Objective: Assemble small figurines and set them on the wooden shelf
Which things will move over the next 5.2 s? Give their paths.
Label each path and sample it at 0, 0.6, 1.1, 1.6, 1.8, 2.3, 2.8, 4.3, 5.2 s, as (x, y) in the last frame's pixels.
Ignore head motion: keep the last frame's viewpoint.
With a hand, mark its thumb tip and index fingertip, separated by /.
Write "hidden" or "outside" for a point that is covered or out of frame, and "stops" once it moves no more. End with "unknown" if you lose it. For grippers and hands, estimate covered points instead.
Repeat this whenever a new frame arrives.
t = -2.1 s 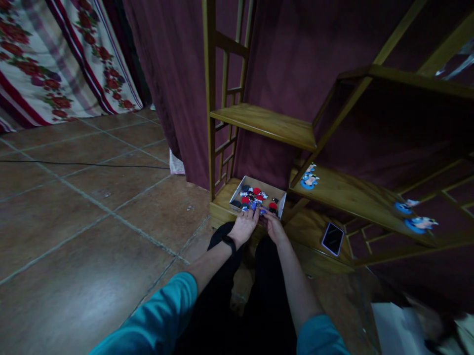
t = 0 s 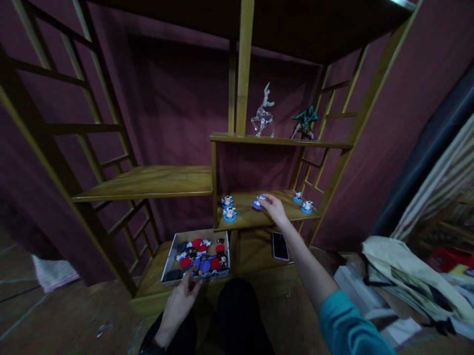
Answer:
purple figurine on round base: (258, 203) (244, 200) stops
right hand: (259, 200)/(259, 196) (242, 200)/(242, 199) (242, 202)/(242, 199) (241, 208)/(241, 201) (241, 208)/(241, 201) (241, 207)/(242, 202) (249, 228)/(243, 222) (189, 263)/(188, 256) (199, 249)/(196, 249)

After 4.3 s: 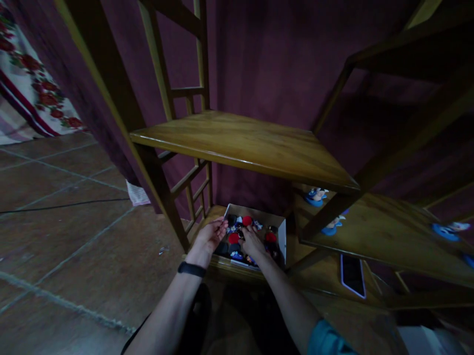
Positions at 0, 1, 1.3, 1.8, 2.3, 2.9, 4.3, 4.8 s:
round purple base: (256, 254) (256, 254) (256, 254) (255, 254) (263, 240) hidden (264, 255) (264, 255)
right hand: (239, 241)/(239, 231) (251, 229)/(247, 227) (261, 232)/(257, 229) (255, 262)/(250, 248) (265, 238)/(264, 236) (261, 246)/(256, 247) (272, 246)/(265, 238) (261, 243)/(255, 227)

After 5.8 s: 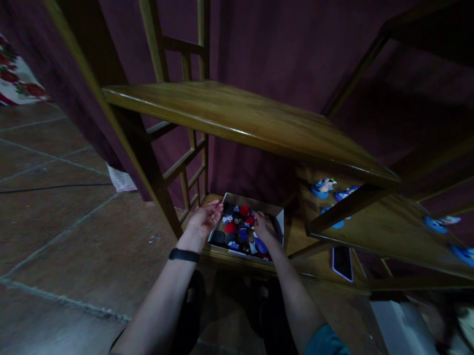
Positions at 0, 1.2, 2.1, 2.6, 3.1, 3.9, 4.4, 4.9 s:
round purple base: (261, 246) (261, 246) (261, 246) (261, 244) (251, 232) (234, 211) (236, 213) (238, 213)
small purple and white figure: hidden hidden hidden hidden hidden (256, 216) (247, 209) (246, 210)
left hand: (217, 207)/(218, 202) (219, 206)/(220, 201) (216, 205)/(216, 200) (216, 206)/(217, 200) (231, 214)/(232, 209) (233, 216)/(232, 209) (236, 217)/(235, 210) (238, 215)/(236, 213)
right hand: (257, 222)/(251, 213) (269, 217)/(267, 214) (257, 218)/(252, 216) (261, 238)/(260, 238) unknown

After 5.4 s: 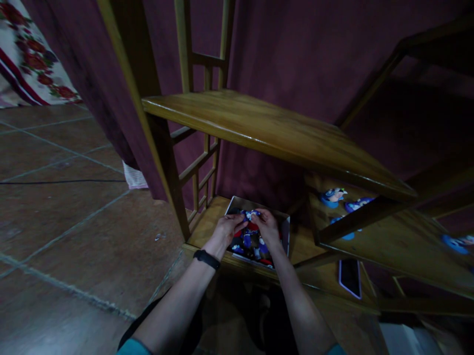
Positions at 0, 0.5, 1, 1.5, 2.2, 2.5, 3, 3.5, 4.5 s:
right hand: (253, 215)/(255, 211) (255, 214)/(257, 211) (252, 217)/(254, 213) (252, 220)/(254, 214) (254, 220)/(256, 216) (253, 220)/(256, 215) (253, 221)/(253, 213) (251, 225)/(250, 217) (253, 219)/(252, 216)

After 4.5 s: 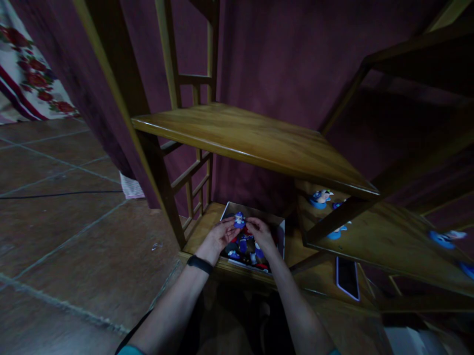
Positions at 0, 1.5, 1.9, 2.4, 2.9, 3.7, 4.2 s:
round purple base: (239, 225) (249, 231) (257, 256) (252, 276) (252, 282) (252, 281) (254, 278)
small purple and white figure: (239, 217) (254, 233) (262, 256) (253, 265) (252, 273) (252, 272) (255, 269)
right hand: (248, 224)/(246, 221) (249, 240)/(250, 226) (258, 266)/(257, 251) (256, 274)/(253, 272) (256, 283)/(255, 281) (259, 294)/(257, 276) (260, 290)/(259, 272)

